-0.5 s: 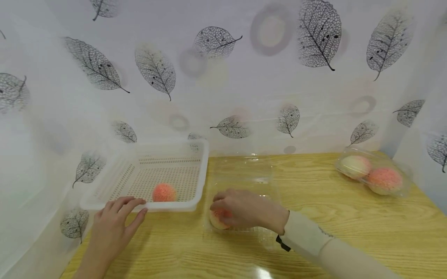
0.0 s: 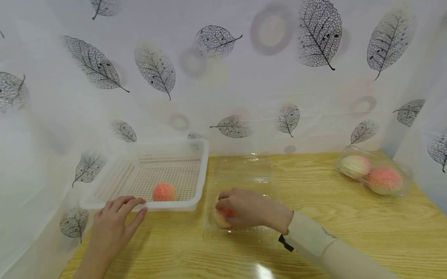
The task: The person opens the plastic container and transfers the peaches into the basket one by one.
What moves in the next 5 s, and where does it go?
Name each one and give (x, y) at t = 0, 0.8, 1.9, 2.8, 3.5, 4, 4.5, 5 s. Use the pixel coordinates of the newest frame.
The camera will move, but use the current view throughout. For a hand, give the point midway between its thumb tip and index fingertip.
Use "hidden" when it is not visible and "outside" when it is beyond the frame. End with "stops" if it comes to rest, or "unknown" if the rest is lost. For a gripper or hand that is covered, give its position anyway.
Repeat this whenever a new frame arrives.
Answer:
pink and yellow peach: (226, 215) (233, 212) (234, 213) (234, 212) (235, 197) (231, 196) (224, 192) (218, 187)
right hand: (224, 215) (229, 213) (229, 217) (230, 215) (232, 201) (227, 199) (221, 195) (215, 190)

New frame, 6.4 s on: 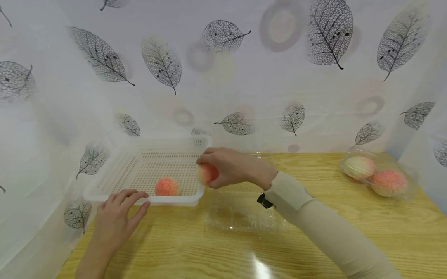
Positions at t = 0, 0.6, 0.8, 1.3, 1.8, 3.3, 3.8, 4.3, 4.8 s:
pink and yellow peach: (208, 174) (198, 172) (195, 172) (187, 174) (185, 178) (185, 186) stops
right hand: (204, 175) (193, 174) (190, 173) (184, 175) (180, 180) (181, 189) (181, 189) (181, 191) (178, 185)

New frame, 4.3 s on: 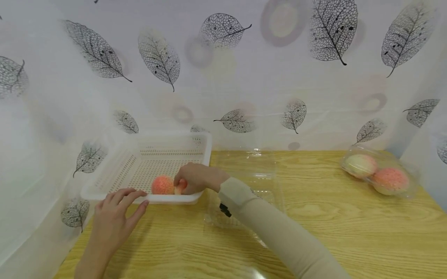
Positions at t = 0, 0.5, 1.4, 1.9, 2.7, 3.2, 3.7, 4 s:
right hand: (180, 189) (177, 184) (211, 175) (250, 171) (271, 176) (270, 178) (283, 171) (303, 165)

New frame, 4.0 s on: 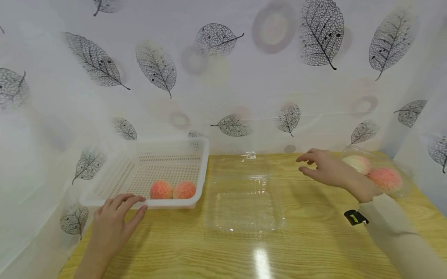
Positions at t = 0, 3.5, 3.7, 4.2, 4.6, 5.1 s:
clear plastic container with two peaches: (372, 172) hidden hidden hidden hidden (353, 184)

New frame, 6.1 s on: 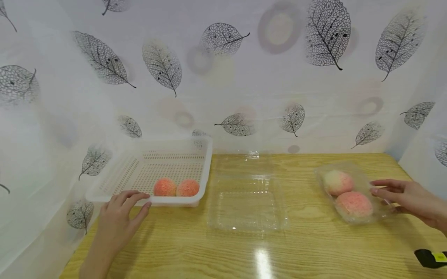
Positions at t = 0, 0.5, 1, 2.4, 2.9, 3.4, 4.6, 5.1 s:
left hand: (148, 203) (160, 202) (204, 206) (305, 221) (325, 199) (325, 205) (339, 222) (341, 224)
right hand: (373, 186) (369, 187) (367, 185) (348, 215) (344, 217) (343, 216) (349, 223) (352, 227)

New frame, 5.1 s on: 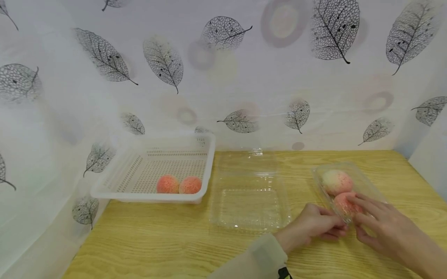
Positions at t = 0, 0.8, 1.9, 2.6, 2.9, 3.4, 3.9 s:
left hand: (346, 224) (347, 224) (345, 225) (327, 197) (326, 194) (328, 198) (327, 199)
right hand: (357, 228) (351, 218) (357, 217) (358, 214) (352, 207) (345, 198) (353, 182)

